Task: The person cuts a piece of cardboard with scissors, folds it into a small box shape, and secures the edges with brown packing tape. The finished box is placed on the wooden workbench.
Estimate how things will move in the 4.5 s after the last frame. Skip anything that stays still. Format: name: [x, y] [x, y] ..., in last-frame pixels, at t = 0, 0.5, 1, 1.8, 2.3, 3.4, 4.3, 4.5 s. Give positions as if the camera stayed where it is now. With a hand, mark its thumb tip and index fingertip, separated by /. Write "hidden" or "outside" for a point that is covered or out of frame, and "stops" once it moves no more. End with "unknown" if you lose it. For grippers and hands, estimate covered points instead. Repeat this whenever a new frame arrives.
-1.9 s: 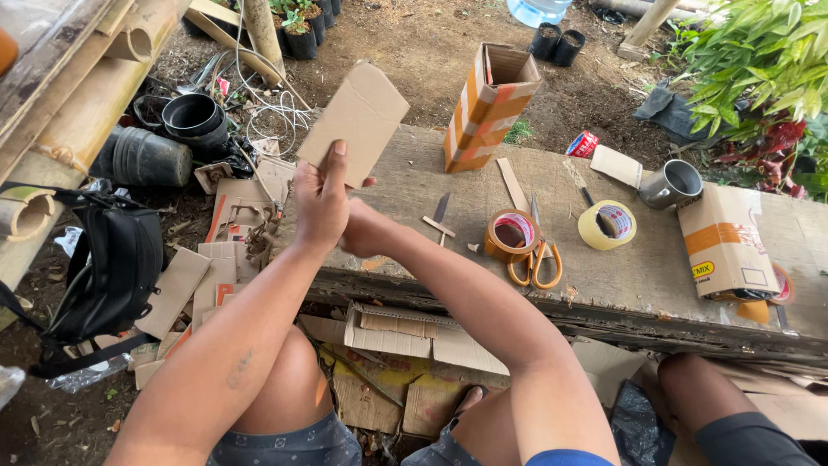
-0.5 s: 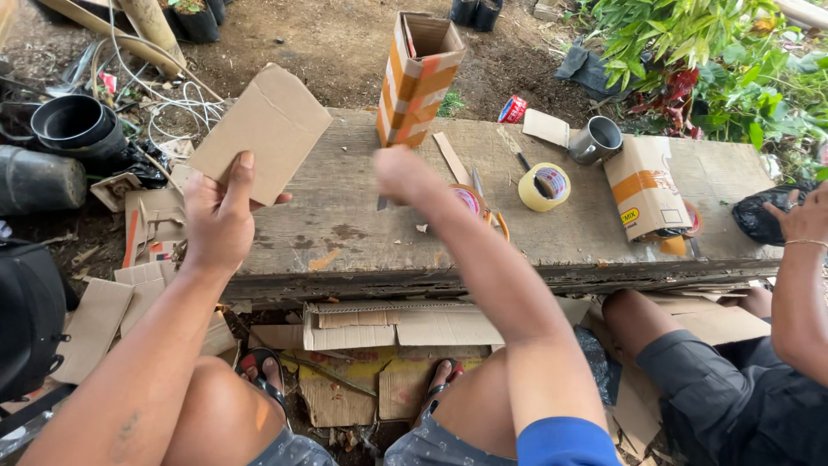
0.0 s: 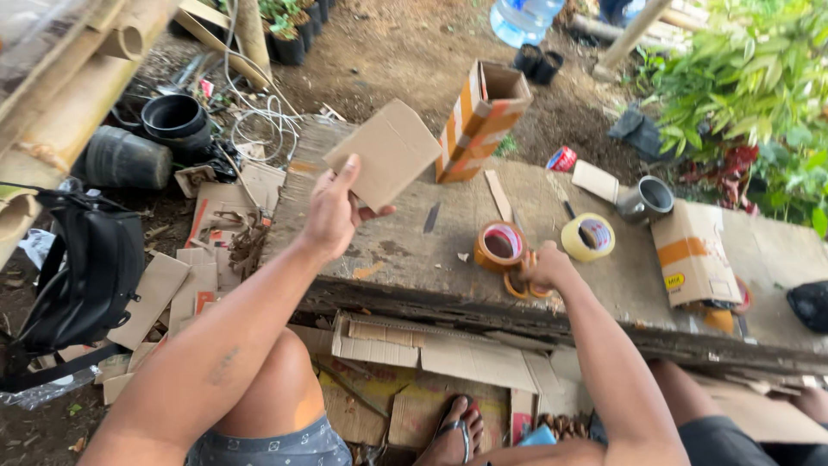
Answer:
flat brown cardboard piece: [384, 154] [366, 149] [378, 178] [395, 196] [400, 201] [396, 235] [387, 215] [375, 202]
orange-handled scissors: [528, 274] [593, 212] [459, 279] [436, 272] [443, 276] [448, 271] [440, 267] [430, 276]
left hand: [353, 158]/[370, 158] [364, 168]/[362, 165] [365, 182]/[370, 171] [392, 208]/[403, 194] [395, 214]/[406, 200] [400, 245]/[411, 234] [379, 218]/[371, 198] [367, 196]/[371, 182]
right hand: [520, 278]/[548, 253] [594, 223]/[614, 204] [461, 266]/[438, 289] [429, 265]/[430, 292] [430, 274]/[439, 295] [433, 261]/[444, 301] [433, 257]/[431, 286] [427, 269]/[428, 293]

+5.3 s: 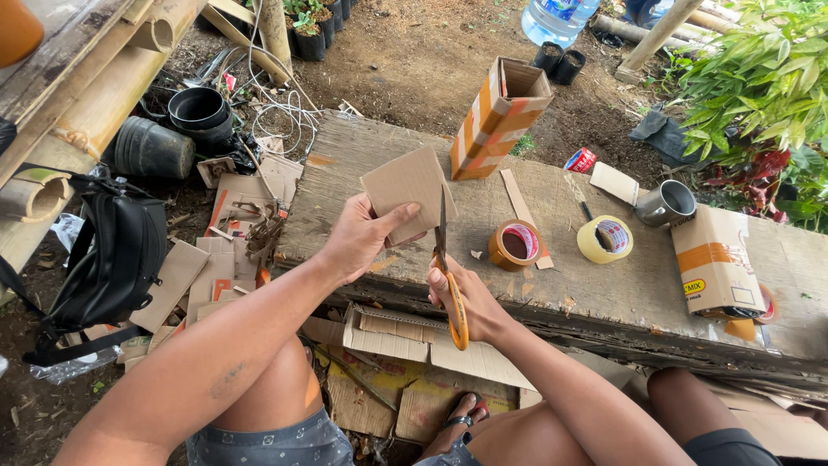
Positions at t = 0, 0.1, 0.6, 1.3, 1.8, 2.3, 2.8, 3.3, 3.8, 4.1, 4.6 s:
flat brown cardboard piece: [408, 194] [409, 194] [410, 198] [405, 196] [414, 217] [420, 225] [402, 205] stops
orange-handled scissors: [445, 269] [445, 270] [448, 268] [449, 264] [457, 269] [464, 271] [476, 261] [452, 271] stops
tapered cardboard offcut: hidden hidden hidden hidden [452, 213] [434, 234] [417, 254] stops
left hand: [412, 208]/[419, 199] [414, 210]/[422, 200] [416, 211]/[424, 196] [411, 201]/[417, 197] [421, 221]/[427, 212] [429, 225]/[438, 221] [398, 206]/[395, 190] [389, 187]/[401, 187] [396, 191]/[402, 190] [410, 213]/[405, 191] [404, 199]/[410, 196]
right hand: [433, 269]/[435, 283] [431, 269]/[434, 283] [435, 269]/[441, 285] [433, 271]/[449, 293] [440, 272]/[464, 298] [452, 265]/[462, 298] [472, 253]/[463, 281] [438, 277]/[454, 293] [435, 279]/[454, 290] [437, 281]/[448, 292] [434, 282]/[455, 299]

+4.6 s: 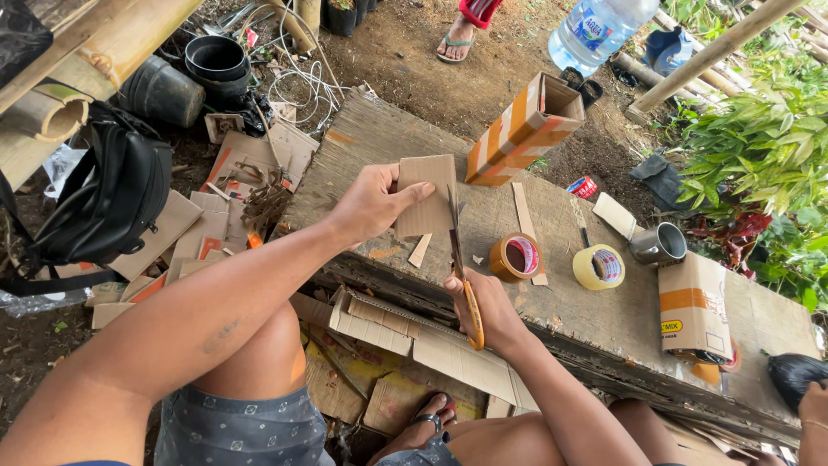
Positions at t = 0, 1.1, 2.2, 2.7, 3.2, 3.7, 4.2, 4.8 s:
flat brown cardboard piece: [426, 195] [433, 231] [435, 192] [438, 196] [436, 198] [439, 198] [443, 210] [440, 222]
left hand: [430, 191]/[434, 188] [444, 225]/[444, 226] [432, 195]/[447, 179] [434, 201]/[450, 184] [435, 202]/[451, 186] [440, 199]/[455, 188] [451, 209]/[459, 215] [448, 216]/[455, 225]
right hand: [445, 279]/[458, 299] [455, 271]/[462, 301] [456, 271]/[458, 277] [452, 267]/[459, 273] [455, 267]/[455, 276] [450, 264]/[461, 282] [452, 264]/[458, 279] [455, 264]/[458, 295]

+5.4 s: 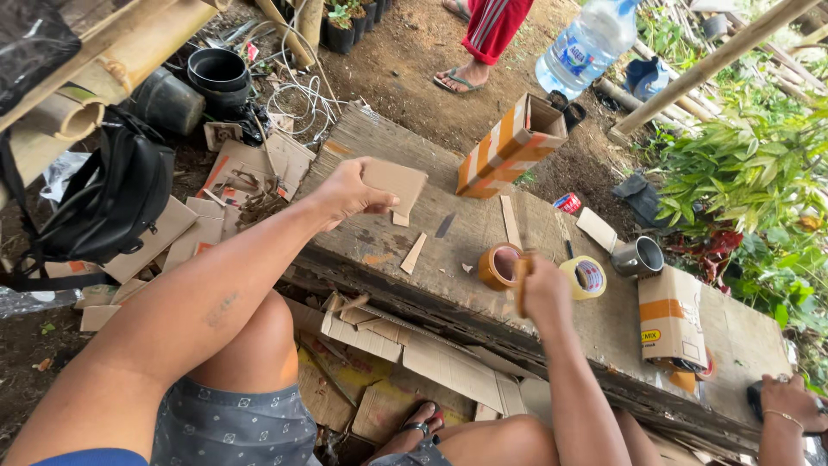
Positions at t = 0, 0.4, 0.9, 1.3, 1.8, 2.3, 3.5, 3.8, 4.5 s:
flat brown cardboard piece: [395, 186] [402, 182] [439, 214] [435, 217] [435, 221] [442, 232] [434, 188] [423, 174] [360, 123]
orange-handled scissors: [523, 274] [563, 261] [479, 277] [472, 276] [472, 279] [471, 282] [555, 313] stops
tall cardboard box with orange tape stripes: [510, 146] [510, 146] [510, 146] [510, 146] [510, 146] [510, 146] [510, 146] [522, 153] [417, 188]
left hand: [396, 204]/[391, 179] [407, 195]/[405, 178] [442, 221]/[455, 219] [440, 224]/[453, 222] [442, 217]/[451, 225] [452, 226]/[462, 236] [416, 170]/[438, 160] [389, 137]/[431, 139] [326, 121]/[354, 70]
right hand: [509, 261]/[519, 273] [550, 266]/[554, 270] [468, 278]/[474, 282] [458, 284]/[467, 287] [458, 283]/[467, 292] [456, 281]/[462, 293] [562, 287]/[591, 284] [512, 141]/[585, 119] [396, 201]/[470, 123]

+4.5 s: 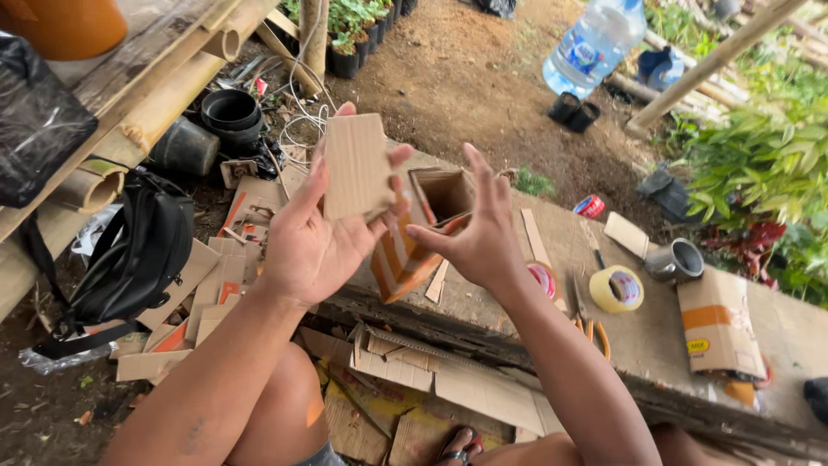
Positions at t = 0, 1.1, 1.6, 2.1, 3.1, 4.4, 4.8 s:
flat brown cardboard piece: [356, 166] [425, 251] [428, 253] [436, 264] [433, 248] [436, 265] [418, 230]
tall cardboard box with orange tape stripes: [423, 229] [431, 242] [425, 245] [440, 256] [435, 245] [437, 256] [420, 221]
left hand: [320, 170]/[343, 111] [433, 281]/[439, 207] [419, 319]/[437, 202] [430, 308]/[430, 219] [425, 293]/[410, 206] [425, 302]/[425, 225] [405, 261]/[407, 194]
right hand: [402, 233]/[471, 142] [438, 293]/[444, 228] [441, 294]/[446, 228] [455, 300]/[457, 247] [463, 268]/[459, 238] [449, 301]/[452, 240] [434, 263]/[439, 214]

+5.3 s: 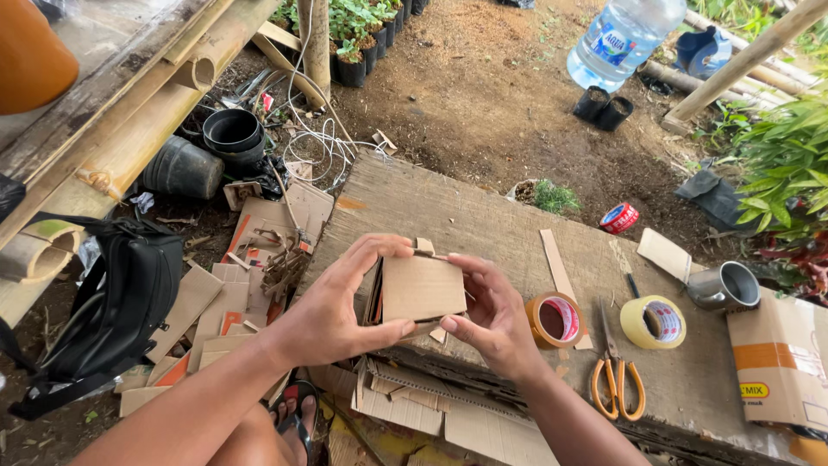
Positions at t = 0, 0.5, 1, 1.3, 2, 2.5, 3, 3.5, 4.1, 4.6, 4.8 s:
flat brown cardboard piece: [422, 289] [421, 326] [430, 320] [428, 303] [454, 316] [457, 314] [457, 281] [453, 276] stops
tall cardboard box with orange tape stripes: [417, 298] [416, 335] [421, 333] [417, 312] [442, 322] [445, 325] [442, 297] [431, 300] stops
left hand: [406, 330]/[409, 254] [404, 378]/[410, 295] [394, 388]/[405, 314] [408, 364]/[409, 284] [437, 381]/[434, 288] [437, 361]/[441, 282] [442, 348]/[427, 236] [423, 348]/[389, 203] [260, 290]/[264, 277] [264, 424]/[262, 409] [309, 363]/[307, 345]
right hand: [445, 323]/[451, 257] [469, 332]/[451, 291] [452, 321]/[449, 293] [447, 294]/[443, 269] [466, 304]/[458, 276] [469, 312]/[461, 283] [508, 265]/[461, 251] [527, 259]/[507, 240] [569, 457]/[542, 459] outside [576, 450]/[525, 454]

